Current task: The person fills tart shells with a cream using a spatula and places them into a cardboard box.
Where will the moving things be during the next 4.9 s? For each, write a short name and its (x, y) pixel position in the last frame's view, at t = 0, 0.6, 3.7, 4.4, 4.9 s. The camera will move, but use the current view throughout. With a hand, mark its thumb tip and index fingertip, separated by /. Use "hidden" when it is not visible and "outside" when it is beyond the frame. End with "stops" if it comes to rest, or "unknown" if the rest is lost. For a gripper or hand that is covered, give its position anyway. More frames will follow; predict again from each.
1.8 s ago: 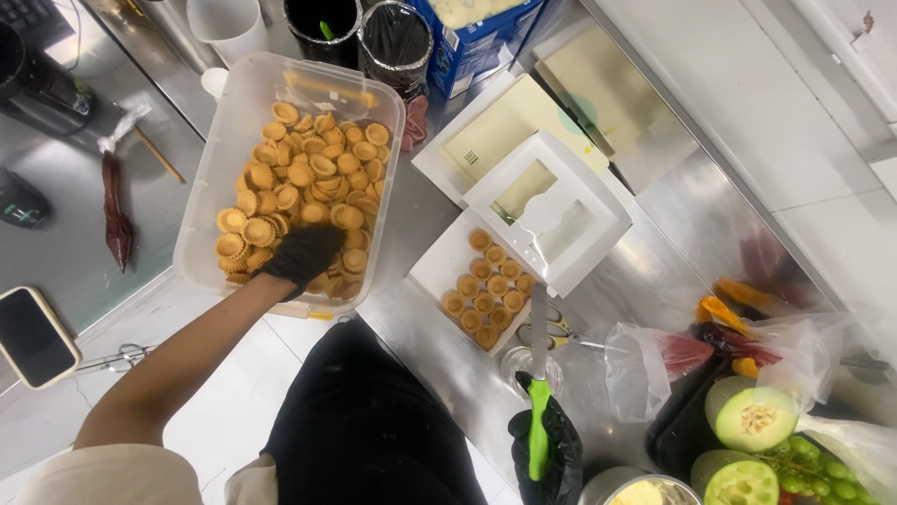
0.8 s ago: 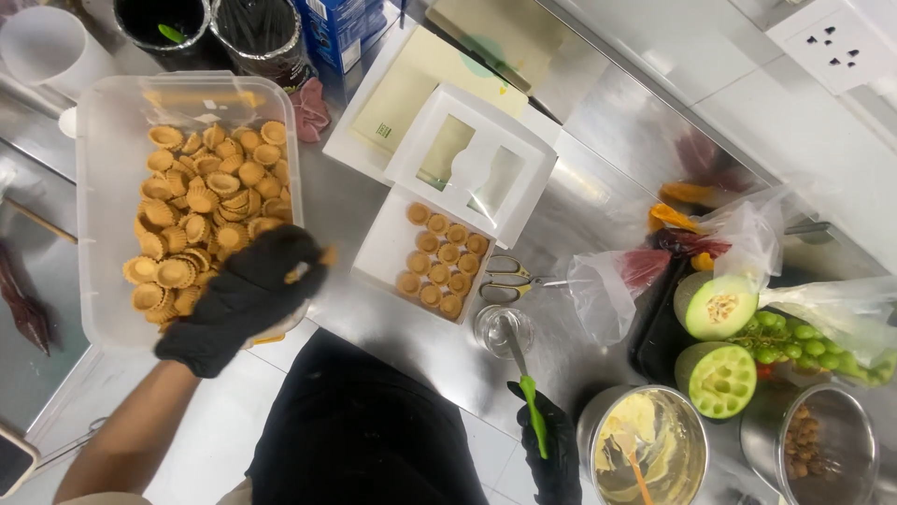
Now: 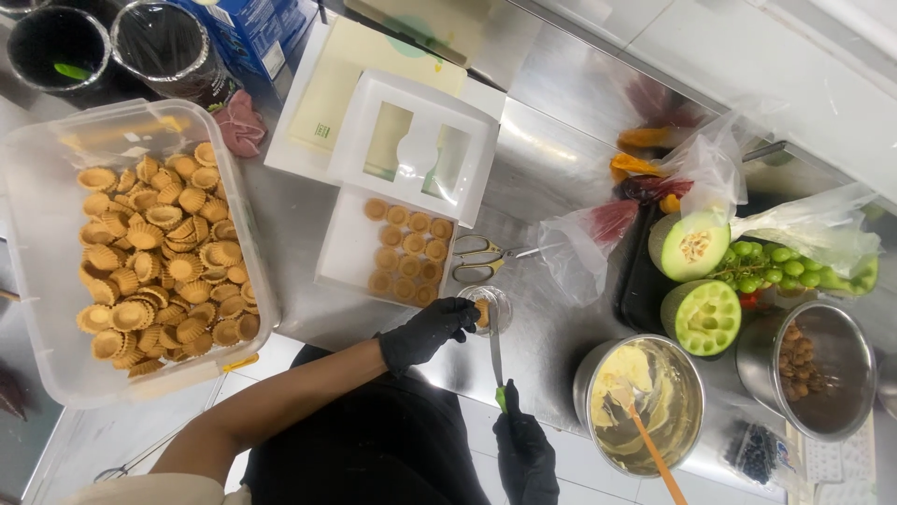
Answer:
green-handled spatula: (499, 384) (504, 371) (434, 345) (390, 325) (443, 316)
small tart shell: (481, 313) hidden (366, 237) stops
small tart shell: hidden hidden hidden (342, 254) (362, 255)
left hand: (472, 315)/(477, 318) (425, 281)/(422, 276) (226, 261)/(228, 240) (290, 281)/(293, 246) (344, 276)/(341, 252)
right hand: (508, 418)/(509, 401) (510, 402)/(513, 379) (469, 402)/(453, 383) (420, 371)/(417, 344) (461, 362)/(457, 345)

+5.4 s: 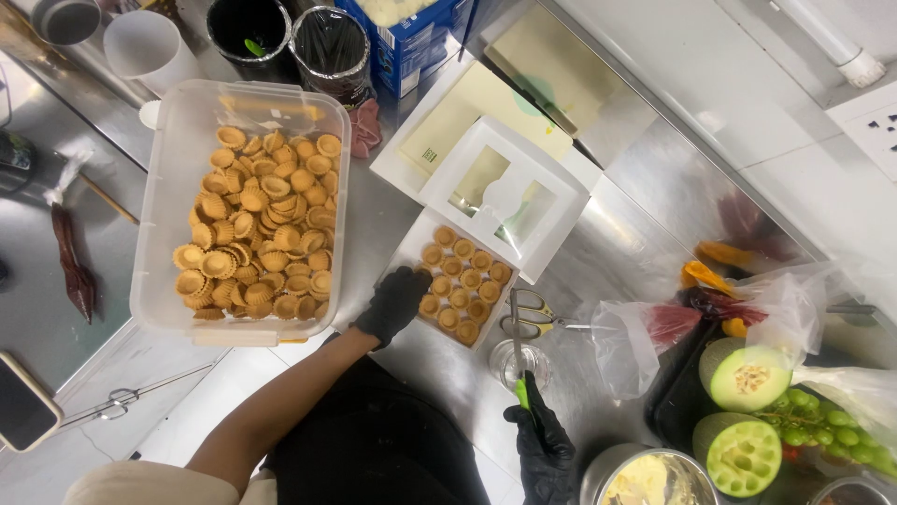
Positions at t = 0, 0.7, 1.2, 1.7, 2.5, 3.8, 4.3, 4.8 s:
green-handled spatula: (520, 376) (544, 406) (554, 421) (560, 469) (562, 441) hidden hidden (499, 385)
small tart shell: hidden hidden (351, 248) (532, 360) (550, 375) hidden (417, 287) (417, 287)
left hand: (420, 289)/(427, 282) (318, 242)/(306, 236) (346, 251)/(352, 238) (528, 362)/(534, 365) (546, 379)/(550, 380) (453, 287)/(438, 283) (303, 233)/(300, 225) (369, 261)/(377, 250)
right hand: (520, 421)/(531, 392) (554, 430)/(550, 417) (562, 452)/(545, 426) outside/(568, 488) (577, 484)/(573, 477) unknown

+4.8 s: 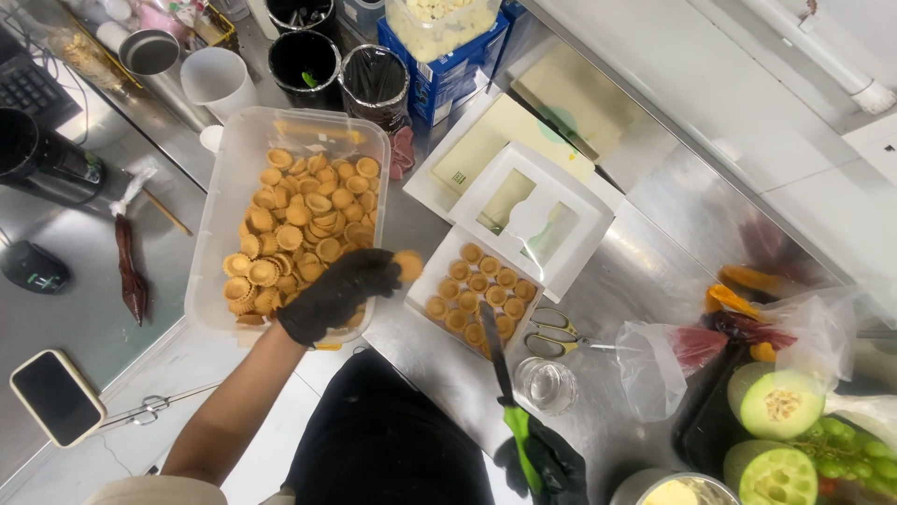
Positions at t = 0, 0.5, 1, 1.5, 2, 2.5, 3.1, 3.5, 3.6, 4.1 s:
green-handled spatula: (510, 403) (487, 377) (525, 372) (534, 406) (559, 416) (561, 445) (563, 456) (573, 489) (573, 486) (572, 471)
small tart shell: (406, 265) (463, 290) (482, 308) (468, 270) (457, 240) stops
small tart shell: hidden hidden hidden hidden hidden hidden (387, 255) (549, 371) (575, 384) (567, 387)
left hand: (388, 275)/(396, 265) (454, 309)/(465, 300) (464, 316)/(474, 313) (457, 250)/(456, 245) (451, 259)/(456, 246) (325, 230)/(318, 217) (378, 257)/(385, 246) (534, 376)/(546, 374) (552, 383)/(563, 386) (558, 390)/(560, 393)
right hand: (529, 474)/(522, 444) (512, 427)/(503, 414) (527, 416)/(530, 407) (536, 442)/(545, 414) (563, 466)/(568, 440) (573, 474)/(564, 461) (564, 483)/(554, 462) outside/(576, 504) outside outside/(585, 486)

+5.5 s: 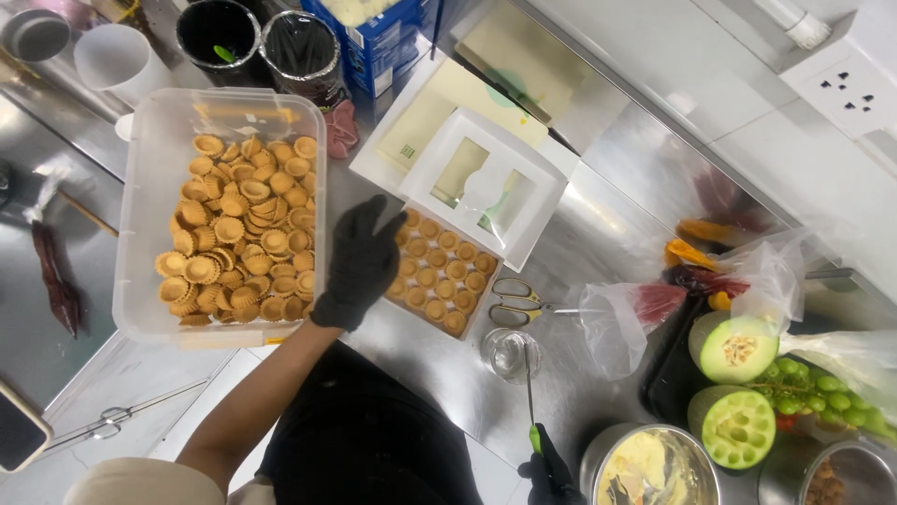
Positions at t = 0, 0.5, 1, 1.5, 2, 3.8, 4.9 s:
green-handled spatula: hidden hidden (525, 412) (500, 400) (514, 393) hidden (539, 441)
small tart shell: hidden hidden (450, 292) (483, 308) (478, 310) (392, 257) (392, 257)
left hand: (393, 247)/(404, 220) (290, 224)/(285, 213) (421, 292)/(442, 282) (463, 309)/(473, 310) (457, 310)/(466, 311) (234, 228)/(230, 229) (519, 355)/(519, 358)

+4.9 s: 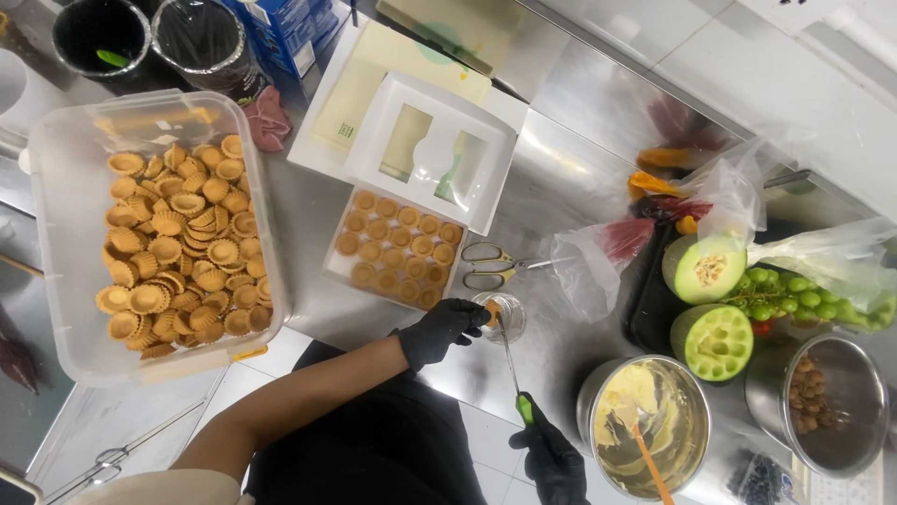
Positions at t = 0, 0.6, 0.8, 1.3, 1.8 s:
green-handled spatula: (519, 393) (521, 383) (515, 380) stops
left hand: (484, 315)/(485, 318) (495, 323)/(498, 324) (487, 331)/(488, 319) (334, 279)/(333, 280) (330, 260)/(330, 259)
right hand: (531, 438)/(530, 412) (531, 415)/(534, 391) (520, 414)/(523, 389) (512, 403)/(516, 380) (516, 403)/(518, 380)

